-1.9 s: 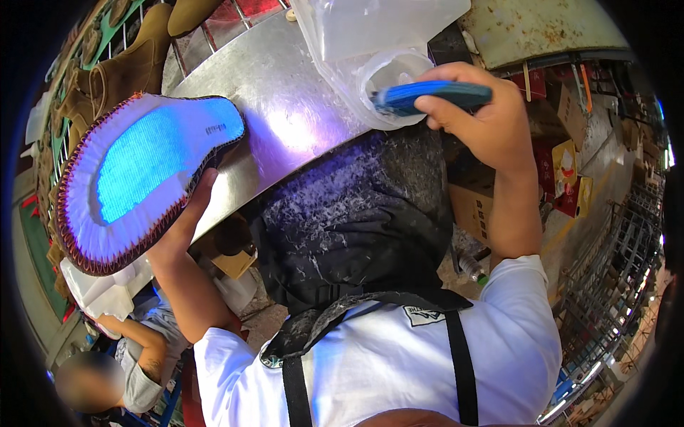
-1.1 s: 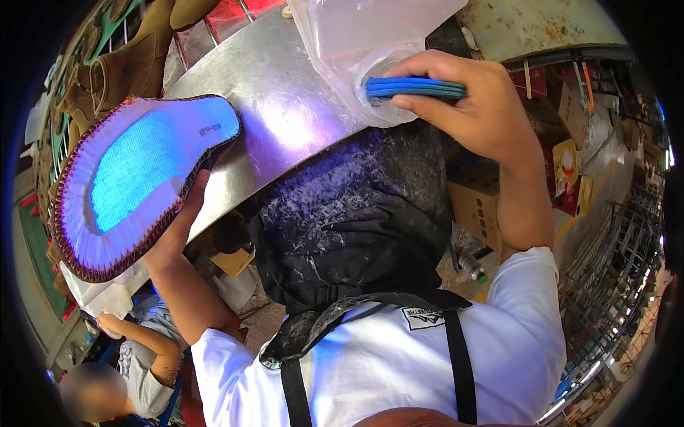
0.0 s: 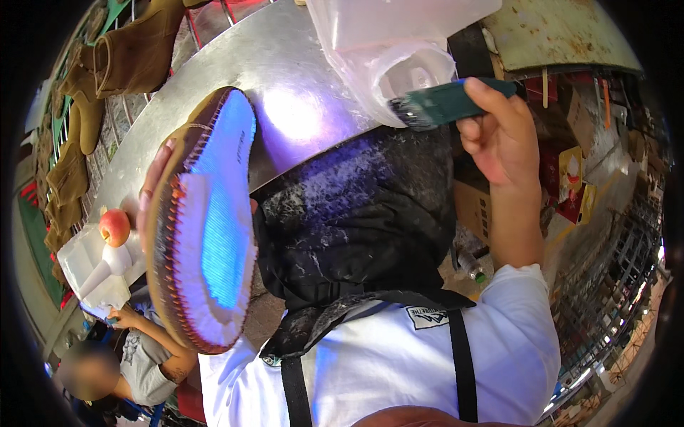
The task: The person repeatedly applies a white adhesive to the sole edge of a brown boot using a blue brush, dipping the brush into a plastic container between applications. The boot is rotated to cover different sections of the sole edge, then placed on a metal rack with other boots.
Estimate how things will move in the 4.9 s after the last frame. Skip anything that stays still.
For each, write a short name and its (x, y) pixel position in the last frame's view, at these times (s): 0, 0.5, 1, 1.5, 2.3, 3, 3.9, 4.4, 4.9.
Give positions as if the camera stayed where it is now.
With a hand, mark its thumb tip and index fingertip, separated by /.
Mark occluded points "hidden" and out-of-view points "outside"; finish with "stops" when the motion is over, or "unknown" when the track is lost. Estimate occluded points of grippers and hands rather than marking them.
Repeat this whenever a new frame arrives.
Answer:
blue brush: (454, 102) (327, 154) (311, 260) (300, 203) (310, 165) (316, 199) (337, 263) (365, 304) (382, 330)
brown suede ankle boot: (203, 219) (230, 209) (225, 205) (219, 204) (221, 204) (221, 201) (224, 222) (237, 230) (239, 222)
left hand: (208, 215)/(181, 187) (246, 235)/(216, 247) (253, 233)/(214, 244) (251, 239)/(208, 256) (250, 241)/(221, 253) (240, 244)/(230, 244) (232, 232)/(225, 222) (239, 207)/(221, 203) (243, 201)/(214, 174)
right hand: (477, 83)/(461, 90) (365, 148)/(324, 145) (330, 269)/(302, 242) (306, 207)/(291, 176) (315, 173)/(302, 146) (324, 205)/(304, 174) (341, 274)/(331, 242) (391, 315)/(358, 278) (396, 317)/(369, 288)

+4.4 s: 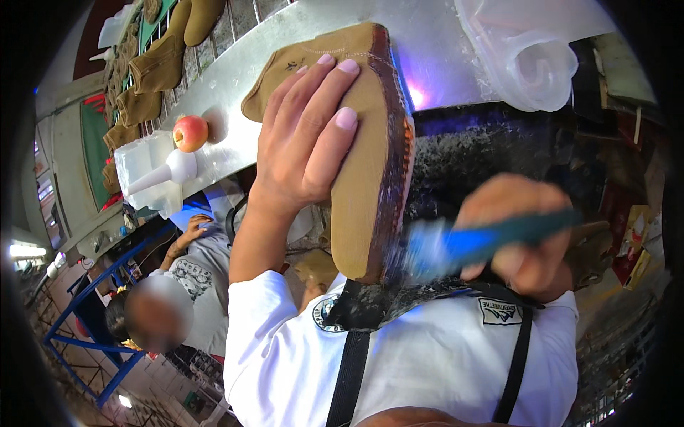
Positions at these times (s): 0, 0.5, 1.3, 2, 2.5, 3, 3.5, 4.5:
blue brush: (481, 241) (499, 269) (517, 289) (603, 248) (620, 82) (518, 65) (497, 21) (429, 95)
brown suede ankle boot: (353, 139) (354, 134) (376, 131) (421, 75) (383, 17) (334, 5) (337, 16) (321, 37)
left hand: (358, 120)/(350, 101) (362, 117)/(347, 75) (380, 116)/(383, 52) (393, 88)/outside (355, 91)/outside (326, 100)/outside (323, 89)/outside (309, 73)/outside
right hand: (508, 256)/(478, 214) (514, 259)/(504, 214) (507, 335)/(532, 259) (611, 294)/(625, 243) unknown

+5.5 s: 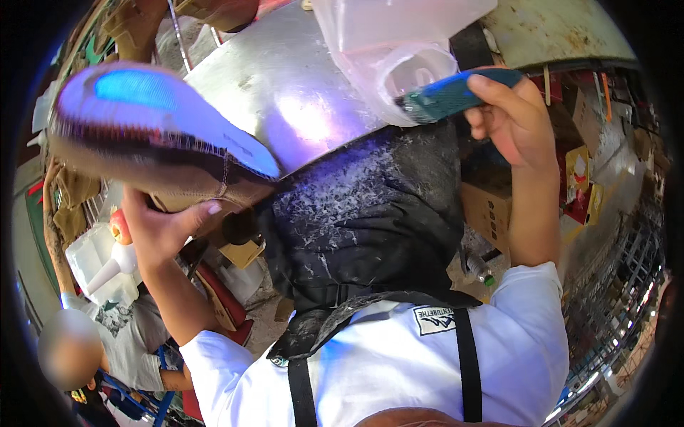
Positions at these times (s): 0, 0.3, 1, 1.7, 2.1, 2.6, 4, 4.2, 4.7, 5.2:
blue brush: (457, 94) (426, 149) (385, 137) (343, 225) (353, 228) (347, 183) (369, 297) (373, 297) (438, 276) (495, 285)
brown suede ankle boot: (166, 144) (239, 181) (242, 207) (225, 216) (225, 220) (227, 213) (218, 226) (217, 217) (222, 218) (212, 253)
left hand: (213, 204)/(173, 154) (211, 235)/(201, 116) (230, 273)/(220, 117) (207, 262)/(208, 123) (199, 248)/(208, 126) (182, 221)/(207, 132) (162, 192)/(198, 146) (161, 179)/(198, 160) (152, 175)/(193, 156) (163, 254)/(220, 237)
right hand: (478, 82)/(467, 81) (476, 115)/(433, 109) (431, 181)/(387, 107) (372, 253)/(340, 189) (379, 251)/(355, 203) (398, 192)/(352, 184) (383, 313)/(384, 274) (402, 315)/(389, 287) (415, 316)/(360, 290) (438, 322)/(339, 303)

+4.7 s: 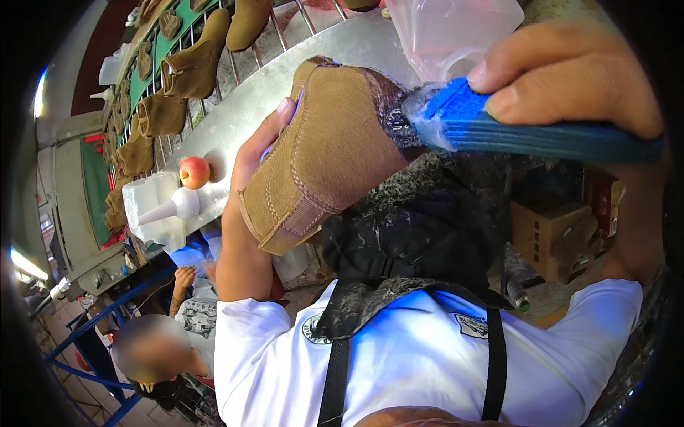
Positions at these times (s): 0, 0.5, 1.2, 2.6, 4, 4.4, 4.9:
blue brush: (518, 128) (544, 105) (542, 96) (509, 110) (426, 192) (440, 187) (531, 98)
brown suede ankle boot: (326, 149) (311, 168) (317, 184) (362, 226) (304, 160) (302, 160) (201, 129)
left hand: (276, 96)/(310, 96) (265, 164)/(325, 160) (312, 196)/(333, 247) (290, 209)/(352, 175) (235, 127)/(270, 103) (231, 126)/(268, 113) (203, 130)/(224, 92)
right hand: (507, 174)/(475, 138) (525, 139)/(476, 109) (539, 134)/(489, 108) (543, 131)/(498, 83) (444, 210)/(414, 163) (471, 197)/(432, 176) (528, 117)/(533, 69)

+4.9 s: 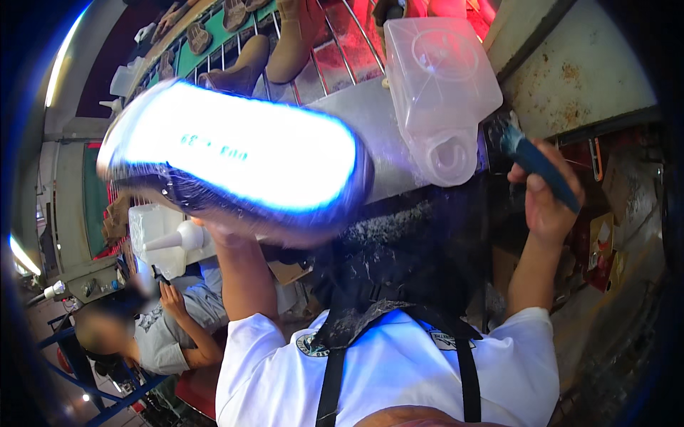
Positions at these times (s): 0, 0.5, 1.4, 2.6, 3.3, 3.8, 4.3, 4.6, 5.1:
blue brush: (537, 163) (550, 199) (535, 102) (507, 47) (486, 39) (494, 161) (491, 161) (479, 163) (481, 164)
brown suede ankle boot: (235, 160) (328, 61) (351, 43) (267, 72) (267, 72) (267, 72) hidden hidden hidden
brown suede ankle boot: (237, 69) (237, 69) (237, 69) (211, 121) (189, 117) (283, 139) (275, 142) (290, 141) (279, 159)
left hand: (258, 163)/(277, 130) (321, 31)/(351, 16) (361, 43)/(380, 19) (248, 92)/(231, 70) (196, 92)/(164, 84) (317, 180)/(287, 131) (326, 187)/(298, 129) (337, 183)/(302, 125) (321, 201)/(305, 156)
right hand: (533, 179)/(539, 140) (541, 215)/(558, 183) (577, 114)/(541, 93) (530, 31)/(501, 32) (513, 26)/(483, 22) (490, 163)/(492, 150) (487, 163)/(489, 152) (479, 161)/(479, 149) (482, 168)/(478, 155)

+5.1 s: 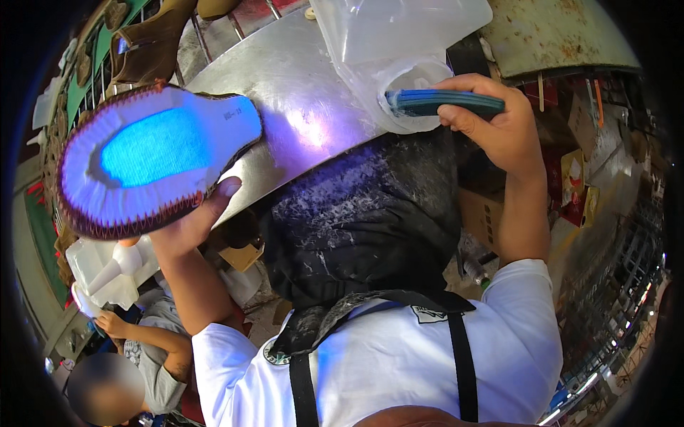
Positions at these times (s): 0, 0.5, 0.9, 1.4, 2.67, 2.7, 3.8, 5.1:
blue brush: (444, 102) (394, 186) (302, 190) (302, 173) (313, 184) (312, 186) (355, 263) (402, 244)
brown suede ankle boot: (155, 158) (236, 228) (246, 226) (238, 222) (240, 219) (240, 219) (251, 219) (272, 210)
left hand: (228, 189)/(191, 138) (239, 258)/(176, 215) (287, 243)/(214, 253) (270, 252)/(213, 273) (290, 239)/(227, 278) (288, 242)/(227, 278) (267, 247)/(248, 263) (265, 208)/(252, 206)
right hand: (446, 108)/(437, 90) (427, 154)/(400, 155) (325, 205)/(300, 180) (312, 190)/(301, 158) (324, 192)/(305, 167) (324, 195)/(305, 170) (365, 274)/(350, 251) (423, 261)/(394, 222)

